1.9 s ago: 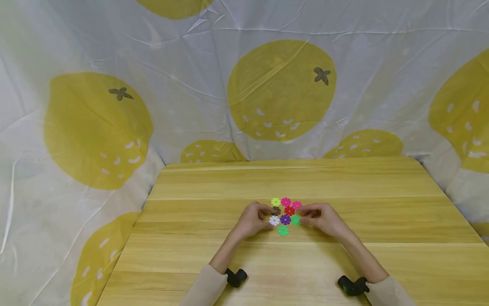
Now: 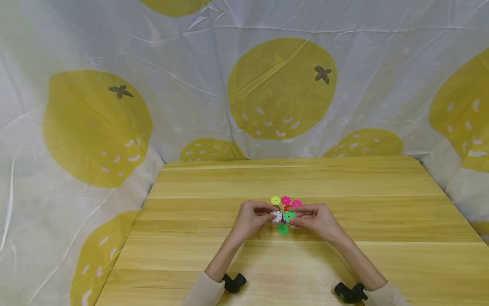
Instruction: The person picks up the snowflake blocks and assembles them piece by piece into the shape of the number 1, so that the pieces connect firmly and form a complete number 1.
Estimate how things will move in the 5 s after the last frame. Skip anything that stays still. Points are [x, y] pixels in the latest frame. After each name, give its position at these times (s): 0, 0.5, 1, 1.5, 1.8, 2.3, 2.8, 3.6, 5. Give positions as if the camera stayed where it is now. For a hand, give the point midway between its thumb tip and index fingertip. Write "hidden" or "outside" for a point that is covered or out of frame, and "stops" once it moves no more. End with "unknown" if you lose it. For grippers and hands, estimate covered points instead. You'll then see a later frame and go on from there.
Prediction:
white snowflake block: [277, 216] [277, 215] [276, 214] [277, 213] [277, 212] [278, 212] [265, 213] [260, 217] [263, 218]
green snowflake block: [289, 217] [285, 216] [284, 215] [284, 217] [284, 217] [288, 213] [274, 215] [270, 217] [273, 219]
right hand: [285, 216] [284, 215] [282, 216] [282, 217] [282, 216] [286, 212] [284, 218] [277, 230] [279, 220]

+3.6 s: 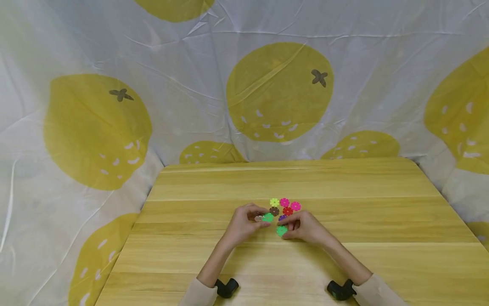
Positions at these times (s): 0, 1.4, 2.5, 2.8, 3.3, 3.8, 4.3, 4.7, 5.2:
green snowflake block: [281, 230] [280, 220] stops
left hand: [265, 220] [268, 222] [270, 223] stops
right hand: [276, 231] [278, 221] [278, 220] [279, 220] stops

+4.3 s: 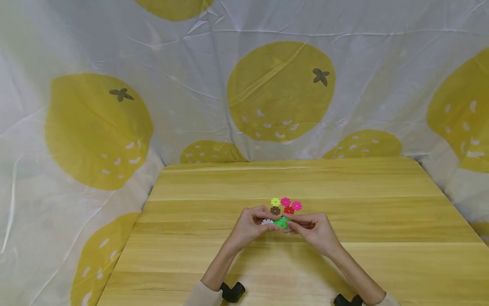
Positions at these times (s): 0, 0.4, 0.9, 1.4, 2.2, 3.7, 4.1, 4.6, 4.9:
white snowflake block: [267, 222] [269, 218] [266, 218] [268, 219] [266, 220] [253, 221] [255, 221] stops
green snowflake block: [277, 223] [278, 219] [275, 220] [277, 221] [275, 222] [260, 218] [262, 218] stops
green snowflake block: [283, 223] [286, 220] [283, 221] [284, 221] [282, 223] [268, 218] [270, 219] stops

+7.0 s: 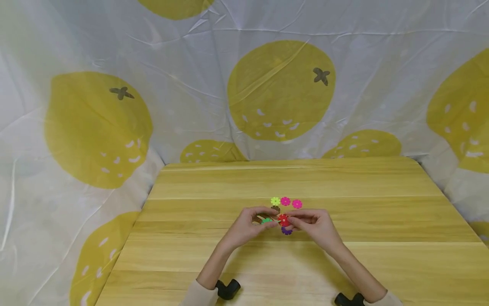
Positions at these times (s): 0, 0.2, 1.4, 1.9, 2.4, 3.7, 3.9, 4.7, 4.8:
green snowflake block: [267, 221] [264, 222] [246, 222] [250, 222] stops
green snowflake block: [275, 220] [273, 220] [254, 220] [258, 221] stops
red snowflake block: [283, 220] [281, 219] [262, 220] [266, 221] [268, 220] stops
purple snowflake block: [287, 230] [287, 230] [286, 229] [288, 232] [283, 220] [280, 221] stops
left hand: [274, 221] [277, 221] [259, 222] [263, 222] [266, 221] [271, 223] [271, 223] [267, 223] [267, 224]
right hand: [284, 218] [282, 218] [280, 229] [281, 233] [278, 220] stops

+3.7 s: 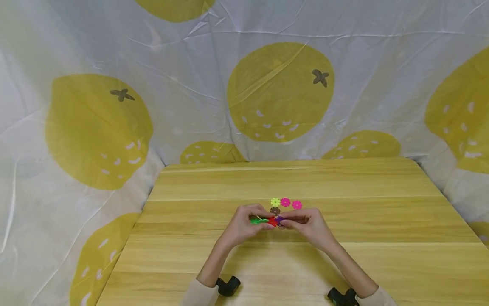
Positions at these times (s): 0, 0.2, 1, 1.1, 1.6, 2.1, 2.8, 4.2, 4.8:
red snowflake block: [272, 221] [273, 222] [270, 223] [270, 223] [269, 224] [267, 220] [263, 214] stops
purple snowflake block: [280, 221] [280, 222] [278, 223] [278, 223] [277, 225] [275, 221] [272, 215] stops
right hand: [277, 221] [277, 221] [278, 221] [278, 222] [277, 222] [277, 219] [290, 205] [294, 211] [290, 213]

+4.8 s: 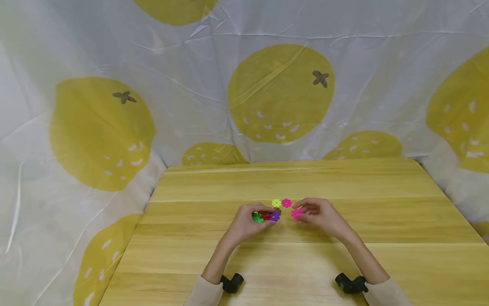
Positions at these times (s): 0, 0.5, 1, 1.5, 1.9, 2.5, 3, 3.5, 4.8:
red snowflake block: [266, 216] [266, 216] [266, 216] [266, 217] [263, 216] [262, 217] [262, 221] [260, 220] [251, 215]
purple snowflake block: [274, 217] [274, 218] [274, 217] [274, 219] [272, 216] [271, 218] [271, 222] [269, 220] [258, 213]
pink snowflake block: [296, 214] [284, 217] [282, 217] [281, 218] [280, 216] [279, 218] [277, 223] [277, 220] [266, 214]
right hand: [291, 213] [280, 217] [279, 217] [278, 218] [277, 217] [277, 218] [275, 221] [275, 218] [272, 213]

